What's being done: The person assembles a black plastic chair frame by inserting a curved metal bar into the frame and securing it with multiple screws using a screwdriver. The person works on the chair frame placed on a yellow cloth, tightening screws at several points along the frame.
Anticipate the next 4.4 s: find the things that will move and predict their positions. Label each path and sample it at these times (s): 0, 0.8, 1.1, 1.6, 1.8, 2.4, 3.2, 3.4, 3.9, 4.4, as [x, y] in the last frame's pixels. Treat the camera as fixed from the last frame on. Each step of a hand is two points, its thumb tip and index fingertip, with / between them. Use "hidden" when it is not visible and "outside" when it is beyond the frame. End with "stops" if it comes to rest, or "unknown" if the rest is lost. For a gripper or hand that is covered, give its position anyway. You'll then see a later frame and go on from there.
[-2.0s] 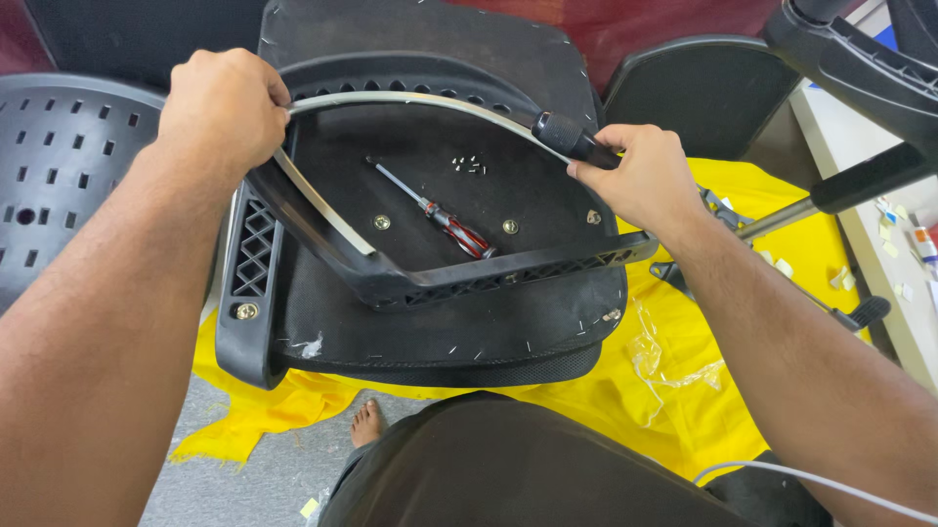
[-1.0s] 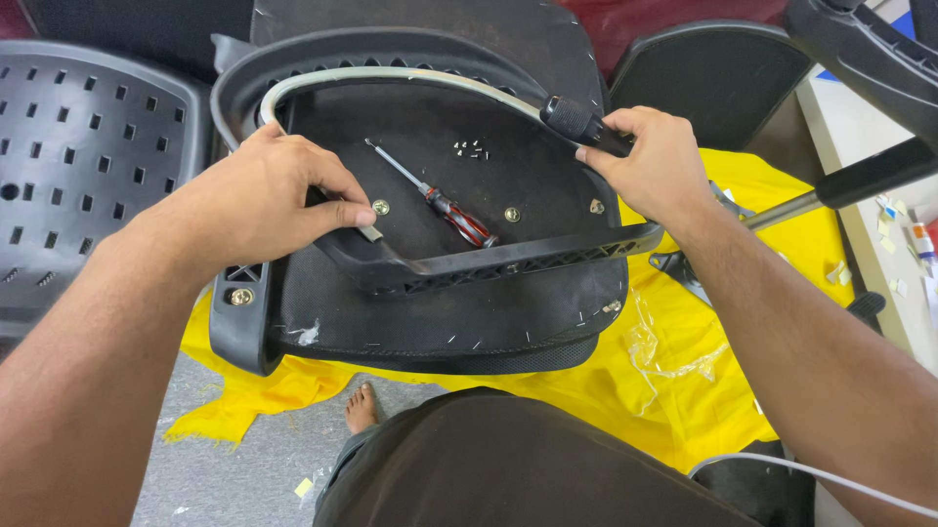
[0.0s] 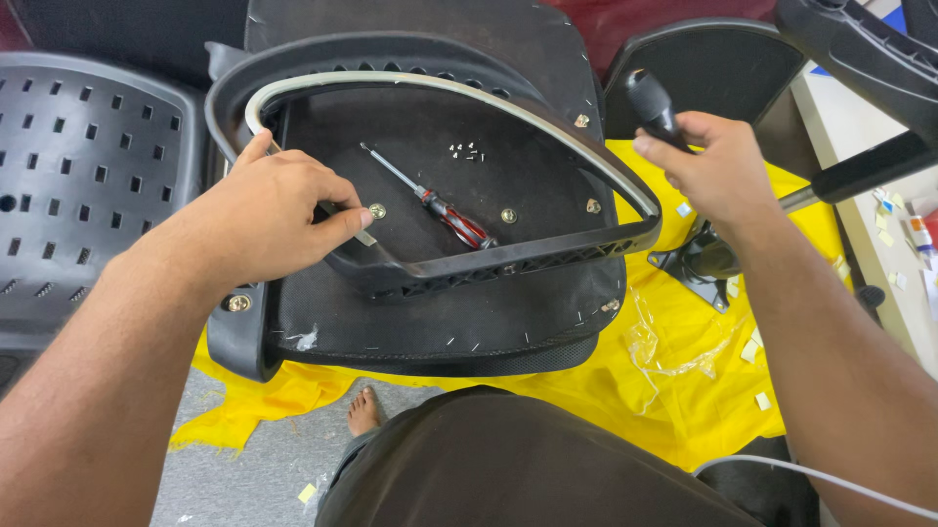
black plastic armrest frame: [393, 51] [401, 53] [401, 55] [371, 46] [367, 46] [318, 50] [294, 44] [305, 48] [324, 41] [338, 47]
curved metal bar: [378, 76] [385, 78] [386, 80] [358, 73] [355, 73] [334, 75] [443, 91] [292, 80] [325, 73] [332, 77]
black-handled screwdriver: [660, 117] [683, 152] [616, 106] [493, 86] [469, 46] [366, 32] [249, 102] [257, 124] [414, 60] [484, 30]
left hand: [355, 223]/[348, 224] [364, 232]/[345, 232] [367, 232]/[355, 232] [360, 225]/[345, 227] [358, 223]/[343, 223] [354, 219]/[337, 218] [343, 222]/[328, 218] [342, 227]/[325, 222] [373, 236]/[346, 228] [374, 237]/[347, 236]
right hand: [640, 148]/[642, 141] [692, 180]/[697, 131] [631, 138]/[629, 82] [512, 106]/[493, 57] [491, 76]/[473, 22] [396, 61]/[369, 10] [293, 110]/[249, 79] [296, 130]/[245, 95] [447, 82]/[426, 44] [507, 60]/[496, 13]

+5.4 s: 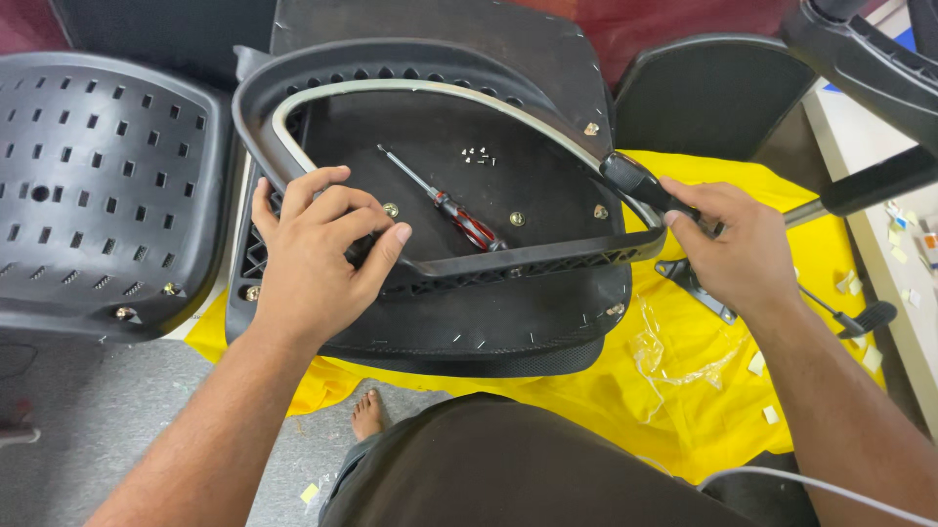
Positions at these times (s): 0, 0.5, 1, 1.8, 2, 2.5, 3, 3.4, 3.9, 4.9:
black plastic armrest frame: [413, 59] [422, 58] [424, 65] [539, 46] [544, 45] [402, 256] [418, 300] [404, 289] [431, 304] [465, 307]
curved metal bar: [399, 83] [406, 83] [409, 89] [317, 15] [310, 32] hidden hidden hidden hidden hidden
black-handled screwdriver: [652, 192] [679, 208] [663, 183] [820, 78] [792, 114] [699, 183] [677, 180] [672, 165] [671, 146] [548, 15]
left hand: [403, 237]/[388, 234] [410, 250]/[385, 239] [339, 192]/[255, 150] outside outside [334, 92]/[323, 67] [347, 154]/[332, 99] [309, 120]/[333, 123] [316, 176]/[323, 185] [442, 208]/[446, 154]
right hand: [671, 222]/[669, 187] [693, 232]/[695, 198] [657, 199]/[654, 216] [731, 111]/[812, 53] [698, 128]/[788, 77] [650, 201]/[678, 164] [647, 192]/[660, 194] [634, 189]/[647, 178] [641, 174]/[652, 169] [560, 46]/outside

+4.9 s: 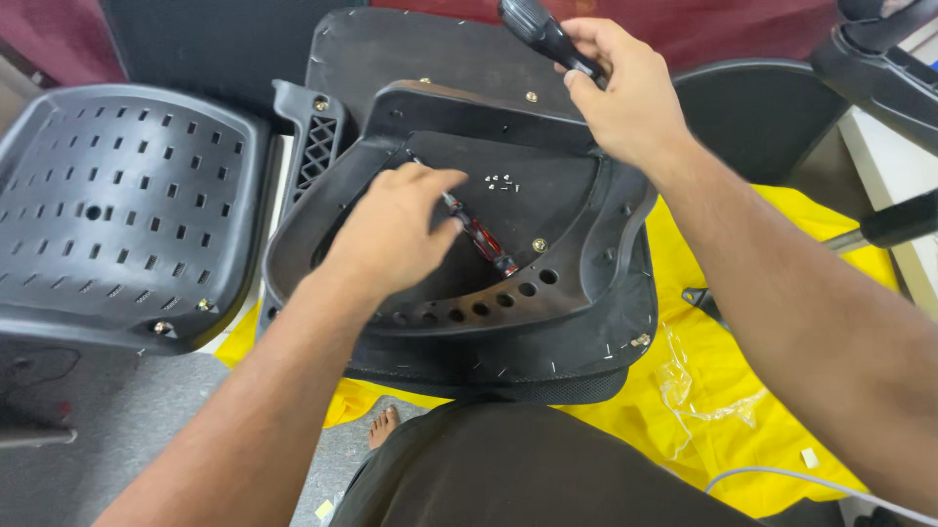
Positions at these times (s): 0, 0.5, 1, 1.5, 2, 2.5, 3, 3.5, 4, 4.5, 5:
black-handled screwdriver: [557, 44] [537, 92] [519, 134] [503, 171] [453, 171] stops
red and black screwdriver: [469, 224] [458, 229] [494, 118] [745, 152] [761, 189] [765, 197] [782, 199] [749, 184] [697, 176] stops
left hand: [454, 228]/[458, 177] [456, 239]/[470, 220] [506, 146]/[497, 100] [497, 215]/[474, 159] [447, 195]/[429, 174] [518, 207]/[510, 195] [502, 206]/[502, 199] [547, 206]/[545, 199] [541, 206]/[547, 207] [525, 190]/[535, 192] [532, 189]/[539, 185]
right hand: [569, 73]/[560, 26] [488, 90]/[455, 81] [576, 109]/[562, 64] [838, 117]/[801, 118] [856, 175]/[823, 172] [856, 186]/[828, 185] [872, 191]/[841, 187] [838, 165]/[805, 167] [782, 156]/[748, 153] [781, 159]/[750, 154] [769, 158]/[756, 163]

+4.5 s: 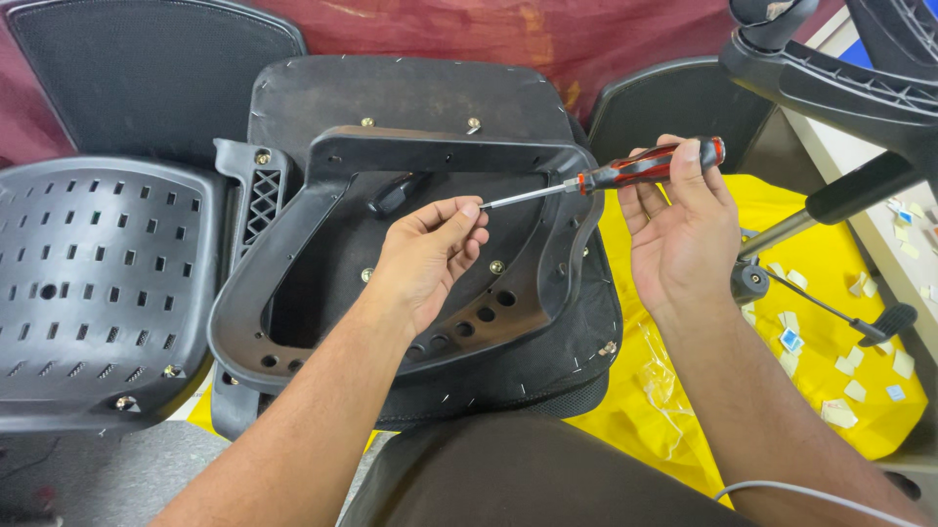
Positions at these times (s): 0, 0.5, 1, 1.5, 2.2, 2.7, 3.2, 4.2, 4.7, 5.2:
red and black screwdriver: [616, 174] [618, 173] [609, 160] [614, 159] [613, 155] [618, 156] [619, 155] [619, 155] [616, 162] [611, 162]
small screw: [479, 206] [480, 200] [474, 197] [476, 183] [477, 174] [480, 172] [473, 163] [476, 161] [477, 166] [473, 168]
left hand: [470, 204]/[482, 205] [476, 203]/[483, 198] [465, 194]/[476, 198] [469, 185]/[479, 183] [466, 174]/[474, 177] [469, 171]/[475, 176] [460, 159]/[478, 167] [464, 155]/[467, 172] [464, 162]/[467, 176] [460, 164]/[465, 180]
right hand: [697, 147]/[671, 145] [687, 147]/[679, 153] [673, 154]/[708, 100] [661, 150]/[714, 109] [657, 148]/[716, 109] [664, 146]/[726, 113] [655, 148]/[728, 104] [654, 148]/[724, 110] [654, 152]/[718, 120] [644, 157]/[716, 111]

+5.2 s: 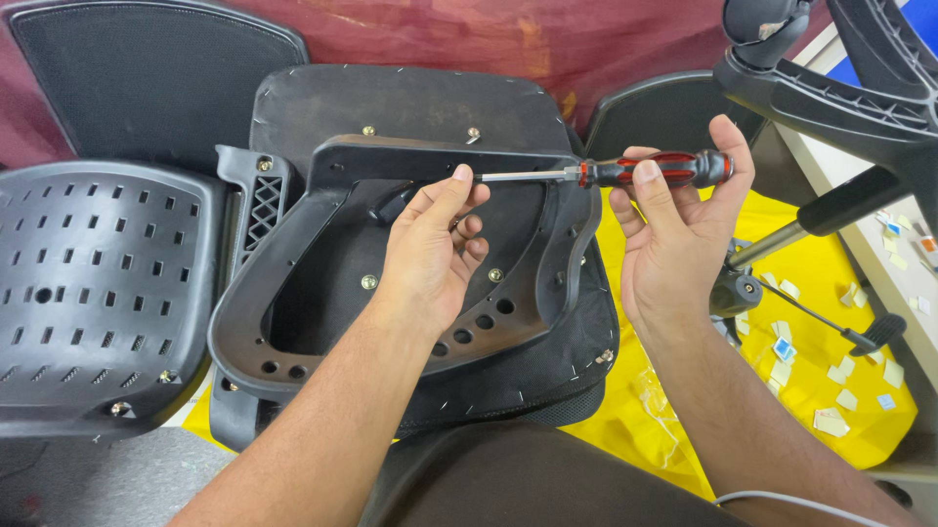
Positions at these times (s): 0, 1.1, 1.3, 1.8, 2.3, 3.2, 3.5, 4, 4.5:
black plastic armrest frame: [450, 347] [450, 347] [450, 347] [361, 366] [327, 385] [311, 403] [313, 403] [320, 409] [347, 393]
red and black screwdriver: [613, 173] [655, 184] [671, 186] [696, 176] [734, 153] [639, 130] [635, 129] [629, 129] [627, 125]
small screw: [475, 177] [519, 198] [535, 201] [556, 196] [616, 181] [567, 182] stops
left hand: [462, 172]/[467, 188] [510, 195]/[511, 209] [526, 197]/[526, 209] [590, 257]/[551, 233] [606, 243]/[552, 197] [614, 241]/[547, 195] stops
right hand: [645, 168]/[717, 124] [692, 175]/[766, 141] [709, 174]/[786, 141] [733, 166]/[811, 138] [747, 143]/[850, 104] [626, 131]/[691, 67] [644, 123]/[697, 61] [659, 112]/[691, 57] [663, 116]/[682, 62]

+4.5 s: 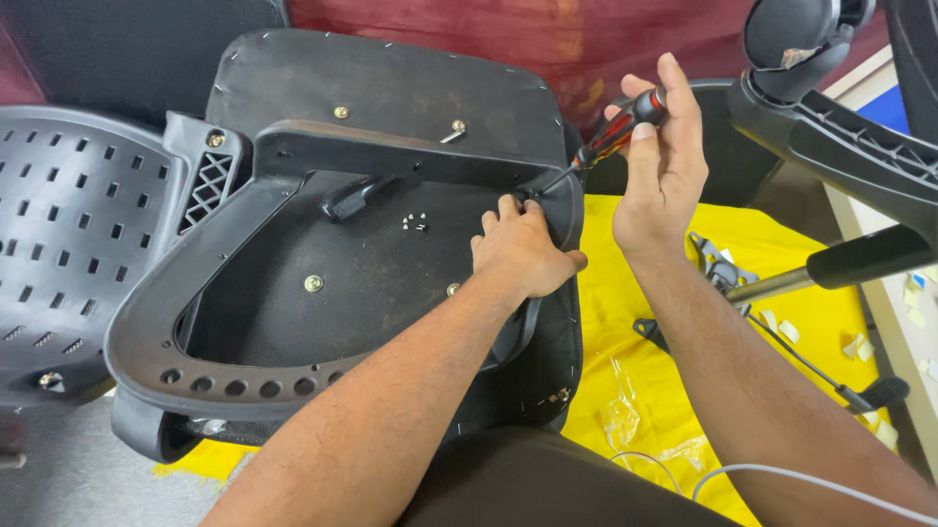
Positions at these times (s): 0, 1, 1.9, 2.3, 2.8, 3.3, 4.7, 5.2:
right hand: [644, 136]/[670, 78] [630, 102]/[666, 62] [622, 108]/[660, 58] [638, 118]/[651, 63] [631, 97]/[666, 47] [612, 108]/[642, 59] [627, 110]/[657, 57] [618, 117]/[660, 61]

